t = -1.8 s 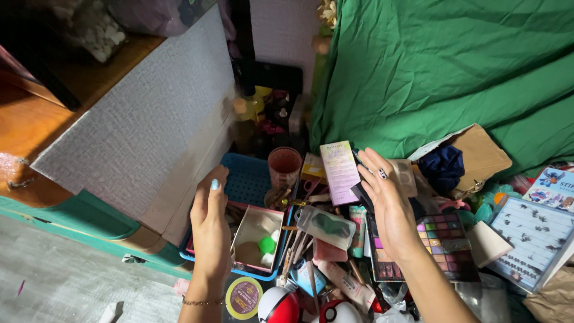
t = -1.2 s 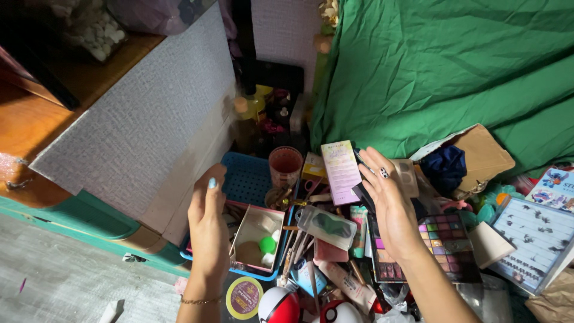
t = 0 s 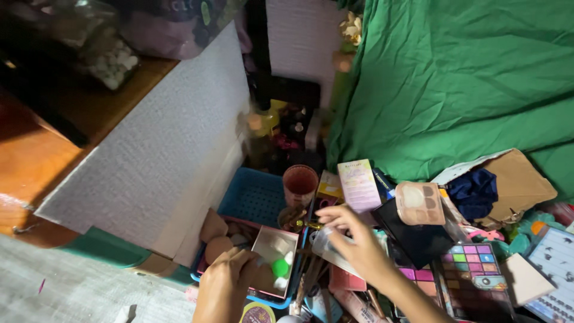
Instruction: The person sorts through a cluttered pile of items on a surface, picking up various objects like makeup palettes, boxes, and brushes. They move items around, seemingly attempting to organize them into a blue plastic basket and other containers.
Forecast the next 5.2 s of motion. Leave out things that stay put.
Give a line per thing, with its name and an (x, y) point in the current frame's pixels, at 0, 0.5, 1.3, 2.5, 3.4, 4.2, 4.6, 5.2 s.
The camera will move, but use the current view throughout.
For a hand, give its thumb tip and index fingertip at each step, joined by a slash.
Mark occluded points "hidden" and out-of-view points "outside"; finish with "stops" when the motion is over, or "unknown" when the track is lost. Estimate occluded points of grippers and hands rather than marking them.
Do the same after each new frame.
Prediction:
black floral makeup palette: (414, 239) (414, 239) (414, 239) (414, 239) (429, 236) (442, 216) (419, 241) (389, 229)
left hand: (257, 261)/(255, 258) (260, 246)/(266, 240) (208, 256)/(217, 243) (347, 217)/(347, 212) (398, 225)/(376, 212) (366, 230)/(358, 203) (375, 282)/(391, 268) (398, 271)/(390, 227)
right hand: (327, 231)/(319, 213) (295, 270)/(294, 268) (344, 220)/(334, 190) (445, 232)/(434, 223) (410, 224)/(419, 181) (399, 225)/(400, 199) (427, 215)/(410, 209) (394, 216)/(383, 203)

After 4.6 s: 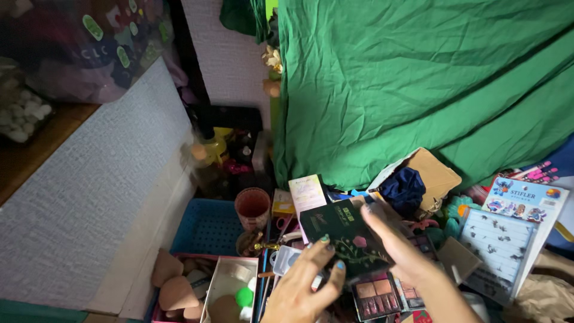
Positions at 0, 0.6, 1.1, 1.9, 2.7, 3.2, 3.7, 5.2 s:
black floral makeup palette: (345, 239) (330, 232) (324, 248) (283, 267) (173, 220) (172, 207) (187, 213) (188, 216)
left hand: (329, 286)/(340, 269) (346, 271)/(333, 231) (293, 218)/(283, 218) (270, 265)/(256, 241) (177, 239)/(155, 229) (183, 225)/(164, 212) (182, 232)/(176, 222) (183, 252)/(175, 227)
right hand: (370, 214)/(358, 211) (343, 220)/(334, 210) (342, 212)/(323, 210) (299, 219)/(287, 220) (233, 224)/(221, 210) (197, 213)/(194, 204) (200, 209)/(193, 218) (199, 221)/(189, 226)

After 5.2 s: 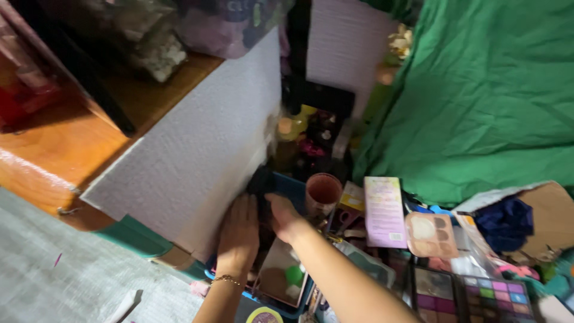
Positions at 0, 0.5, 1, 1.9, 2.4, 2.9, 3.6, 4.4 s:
eyeshadow palette with light blue patterned cover: (466, 298) (466, 298) (466, 298) (477, 321) (475, 322) (470, 322) (431, 285) (377, 260)
left hand: (251, 220)/(249, 194) (328, 227)/(323, 208) (418, 278)/(414, 261) (413, 297)/(404, 281) (414, 298)/(405, 284) (424, 296)/(413, 288) (410, 279)/(400, 275) (380, 276)/(368, 264)
right hand: (266, 193)/(255, 196) (349, 215)/(332, 216) (503, 294)/(471, 268) outside/(556, 314) outside/(546, 313) outside (472, 280)/(478, 272) (434, 267)/(428, 257)

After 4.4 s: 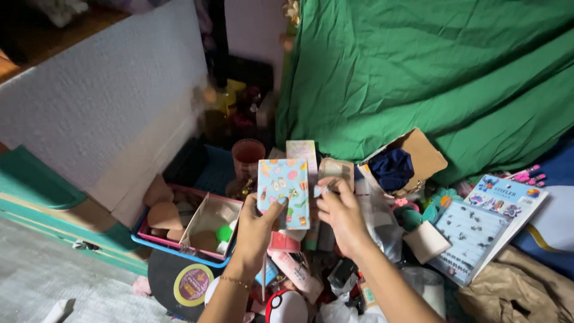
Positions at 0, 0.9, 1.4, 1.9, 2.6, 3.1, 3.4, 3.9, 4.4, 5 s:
eyeshadow palette with light blue patterned cover: (283, 193) (285, 193) (280, 199) (296, 185) (285, 179) (269, 193) (258, 195) (180, 135) (191, 121) (200, 150)
left hand: (282, 201)/(276, 197) (283, 206)/(272, 197) (286, 208)/(273, 199) (315, 215)/(306, 175) (276, 200)/(270, 178) (274, 213)/(273, 174) (274, 234)/(274, 190) (177, 158)/(166, 148) (185, 135)/(177, 130) (188, 171)/(188, 153)
right hand: (324, 190)/(321, 184) (304, 197)/(314, 178) (300, 203)/(303, 185) (315, 191)/(297, 185) (306, 172)/(292, 176) (297, 177)/(277, 179) (289, 179)/(274, 184) (229, 138)/(216, 145) (201, 135)/(193, 140) (201, 168)/(196, 167)

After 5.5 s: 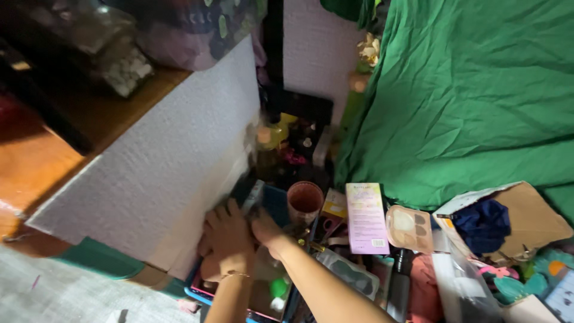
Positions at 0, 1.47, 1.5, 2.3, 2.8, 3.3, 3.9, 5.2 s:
eyeshadow palette with light blue patterned cover: (253, 197) (252, 215) (252, 215) (252, 215) (252, 215) hidden hidden hidden
pastel pink and yellow box: (367, 218) (372, 222) (372, 221) (391, 231) (342, 241) (250, 201) (260, 197) (262, 196)
left hand: (239, 217)/(232, 203) (362, 235)/(349, 229) (365, 232)/(351, 227) (441, 289)/(425, 235) (322, 250)/(322, 242) (242, 219)/(232, 211) (250, 218)/(242, 211) (247, 206)/(247, 203)
right hand: (248, 215)/(241, 209) (393, 258)/(381, 242) (400, 259)/(388, 244) (423, 228)/(374, 220) (369, 218)/(338, 218) (288, 223)/(279, 211) (267, 233)/(257, 224) (270, 254)/(258, 241)

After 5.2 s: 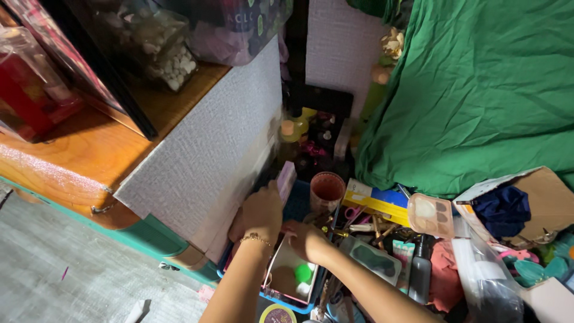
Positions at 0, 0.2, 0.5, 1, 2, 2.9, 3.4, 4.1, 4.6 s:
pastel pink and yellow box: (285, 182) (286, 182) (286, 185) (279, 185) (270, 187) (268, 179) (272, 193) stops
clear plastic case with dark sponge: (374, 261) (374, 261) (374, 261) (374, 261) (374, 261) (374, 261) (374, 261) (413, 265) (455, 293)
left hand: (272, 192)/(271, 189) (273, 191)/(273, 188) (272, 205)/(269, 195) (272, 207)/(264, 195) (273, 219)/(272, 195) (293, 206)/(279, 177) (374, 232)/(375, 224) (400, 285)/(388, 242) (402, 291)/(396, 260)
right hand: (292, 237)/(280, 225) (294, 239)/(285, 229) (293, 239)/(284, 227) (289, 214)/(284, 199) (280, 208)/(271, 197) (308, 210)/(303, 194) (469, 230)/(452, 217) (448, 283)/(434, 266) (465, 283)/(468, 266)

